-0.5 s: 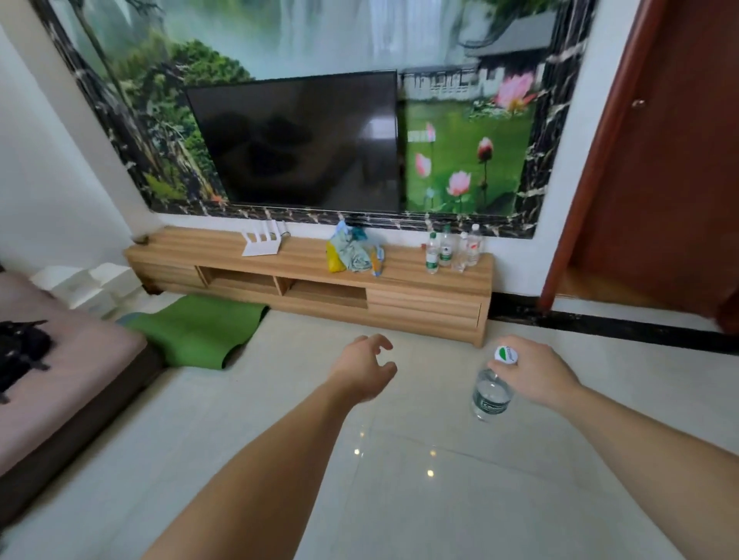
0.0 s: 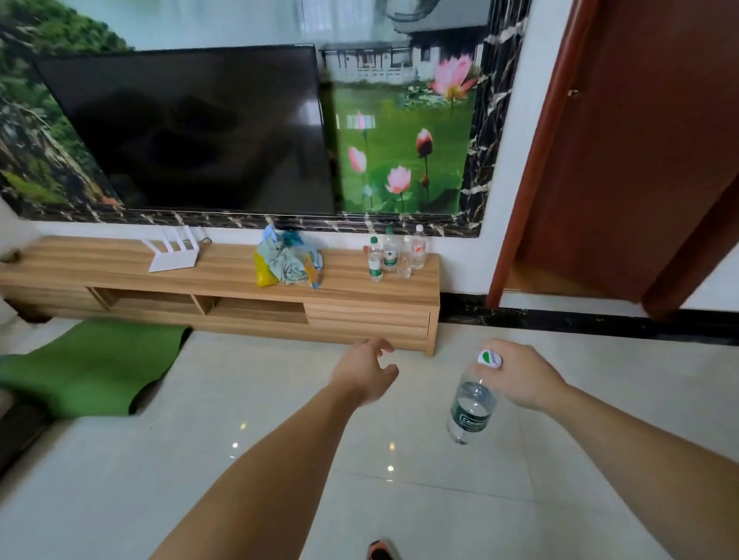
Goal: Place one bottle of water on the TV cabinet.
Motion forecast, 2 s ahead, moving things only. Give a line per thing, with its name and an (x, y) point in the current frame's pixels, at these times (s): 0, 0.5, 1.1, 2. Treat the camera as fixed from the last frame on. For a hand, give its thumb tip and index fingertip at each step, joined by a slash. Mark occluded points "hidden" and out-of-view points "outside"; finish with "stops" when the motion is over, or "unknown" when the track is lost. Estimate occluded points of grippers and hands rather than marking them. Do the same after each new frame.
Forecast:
clear water bottle with green label and white cap: (473, 403) (459, 290) (462, 234) (425, 246)
left hand: (394, 365)/(392, 350) (403, 279)/(401, 272) (412, 231)/(409, 229) (395, 230)/(391, 230)
right hand: (473, 370)/(493, 373) (464, 272)/(473, 271) (456, 224)/(464, 224) (427, 244)/(427, 243)

